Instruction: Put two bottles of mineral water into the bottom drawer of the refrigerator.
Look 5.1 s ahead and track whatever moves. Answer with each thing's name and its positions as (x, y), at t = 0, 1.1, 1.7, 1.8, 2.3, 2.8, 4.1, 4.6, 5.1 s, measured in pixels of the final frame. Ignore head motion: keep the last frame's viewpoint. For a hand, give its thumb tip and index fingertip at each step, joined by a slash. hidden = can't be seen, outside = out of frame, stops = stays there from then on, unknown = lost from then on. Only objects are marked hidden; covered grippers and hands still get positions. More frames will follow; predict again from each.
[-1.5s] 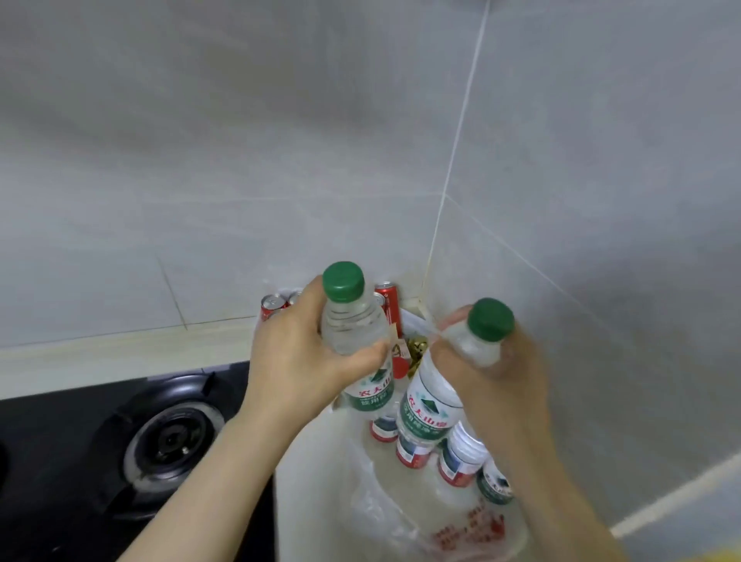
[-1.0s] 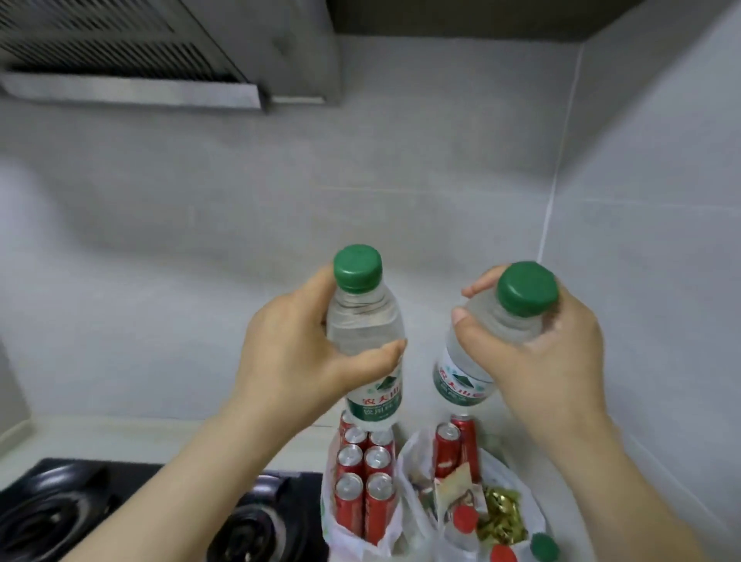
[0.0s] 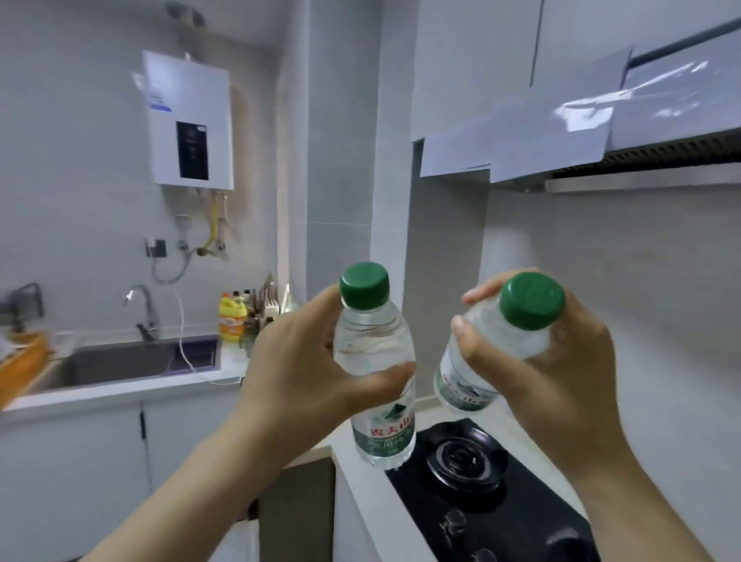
green-capped water bottle: (376, 369) outside hidden hidden hidden hidden hidden hidden hidden
green-capped water bottle: (491, 345) outside hidden hidden hidden hidden hidden hidden hidden
left hand: (419, 379)/(390, 317) outside unknown
right hand: (451, 326)/(473, 308) outside unknown

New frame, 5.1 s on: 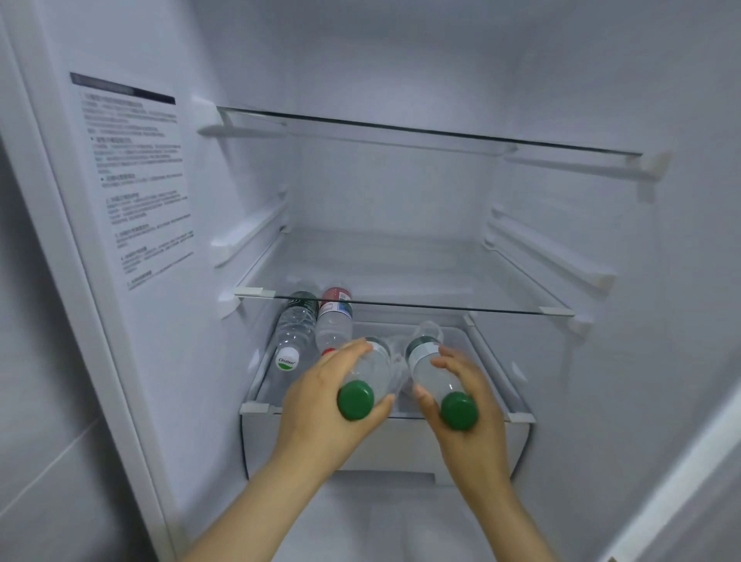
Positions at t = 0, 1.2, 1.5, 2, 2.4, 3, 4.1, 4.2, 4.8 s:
green-capped water bottle: (367, 374) (379, 389) (377, 389) (374, 385) (375, 365) (370, 347) (366, 322) stops
green-capped water bottle: (437, 374) (430, 394) (433, 394) (431, 390) (418, 368) (411, 349) (400, 323) stops
left hand: (395, 401)/(376, 343) (381, 441)/(383, 364) (396, 460)/(379, 364) (382, 465)/(374, 364) (394, 433)/(373, 351) (377, 396)/(362, 342) (366, 360)/(348, 327) (366, 359)/(348, 327) (401, 391)/(400, 354)
right hand: (413, 390)/(430, 362) (415, 447)/(421, 389) (413, 458)/(426, 389) (409, 465)/(426, 386) (404, 434)/(416, 370) (396, 401)/(408, 349) (389, 370)/(392, 327) (388, 371)/(392, 326) (451, 402)/(452, 363)

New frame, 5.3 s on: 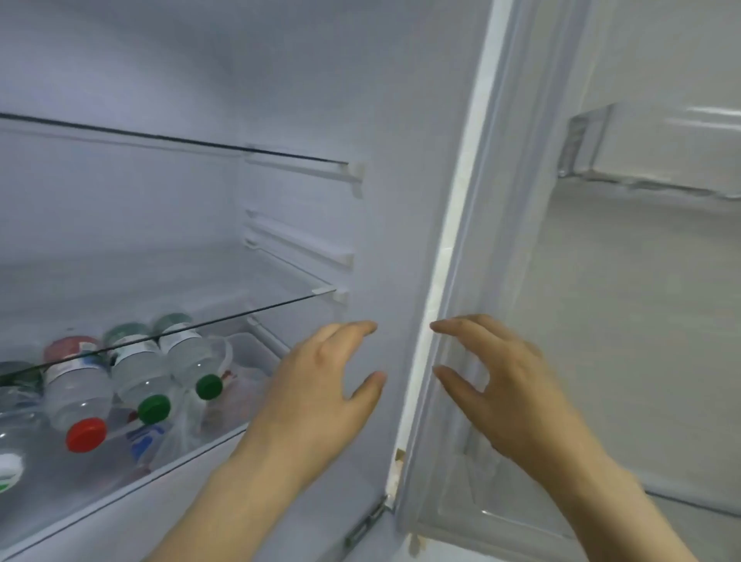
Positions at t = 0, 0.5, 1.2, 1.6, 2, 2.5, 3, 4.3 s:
left hand: (384, 363)/(383, 312) outside unknown
right hand: (435, 371)/(428, 331) outside unknown

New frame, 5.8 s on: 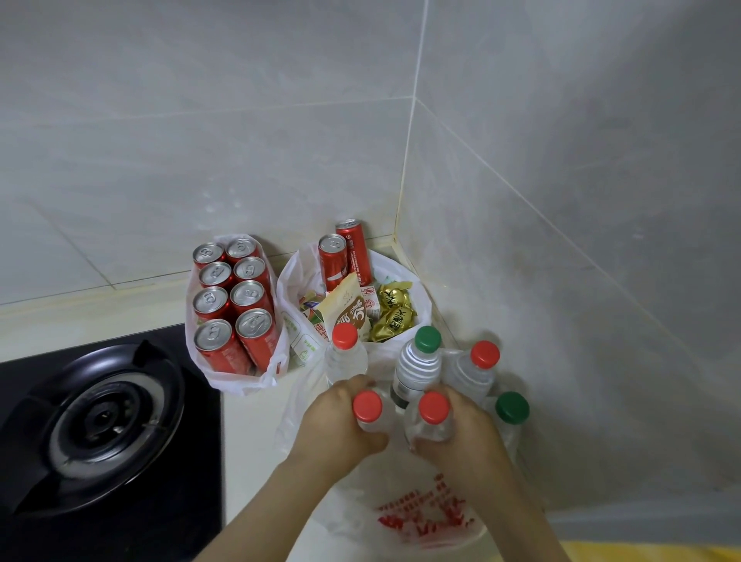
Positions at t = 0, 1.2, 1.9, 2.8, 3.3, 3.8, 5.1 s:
red-capped water bottle: (373, 422) (37, 379) hidden hidden hidden hidden hidden
red-capped water bottle: (430, 425) (162, 314) hidden hidden hidden hidden hidden
left hand: (393, 430)/(384, 381) outside unknown
right hand: (410, 418)/(415, 414) (90, 323)/(155, 255) unknown

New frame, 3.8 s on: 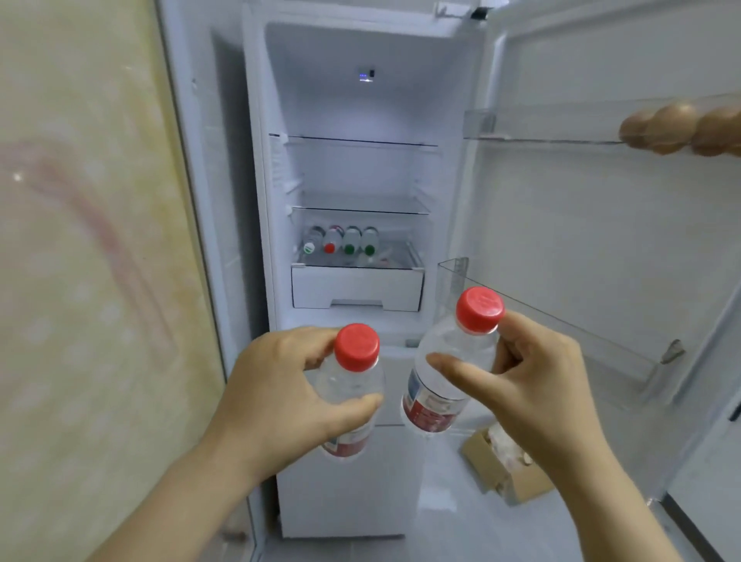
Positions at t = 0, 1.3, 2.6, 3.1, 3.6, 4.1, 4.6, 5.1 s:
red-capped water bottle: (348, 394) (349, 270) (377, 244) (384, 259) (388, 261) (386, 258) (389, 257) (389, 253)
red-capped water bottle: (449, 364) (387, 237) (396, 226) (400, 227) (400, 233) (400, 246) stops
left hand: (380, 400)/(367, 365) (362, 242)/(357, 224) (374, 220)/(375, 209) (378, 248)/(381, 232) (378, 258)/(385, 237) (379, 258)/(383, 237) (386, 255)/(383, 235) (382, 258)/(379, 257)
right hand: (431, 365)/(474, 365) (379, 241)/(392, 236) (389, 226)/(399, 224) (394, 230)/(412, 221) (400, 241)/(410, 231) (399, 259)/(406, 247) (397, 256)/(407, 244) (395, 262)/(407, 245)

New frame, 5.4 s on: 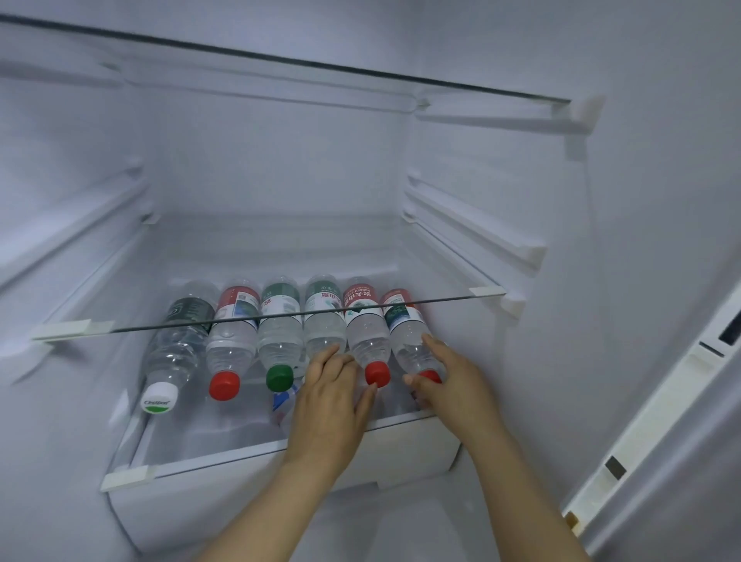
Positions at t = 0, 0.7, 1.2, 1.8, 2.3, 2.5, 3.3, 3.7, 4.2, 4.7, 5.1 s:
red-capped water bottle: (410, 336) (398, 316) (401, 315) (401, 322) (401, 322) hidden hidden hidden hidden hidden hidden
left hand: (375, 383)/(361, 364) (377, 377)/(360, 369) (376, 380)/(365, 365) (429, 477)/(432, 418) unknown
right hand: (404, 376)/(424, 332) (402, 349)/(414, 313) (406, 366)/(419, 339) (524, 514)/(540, 460) unknown

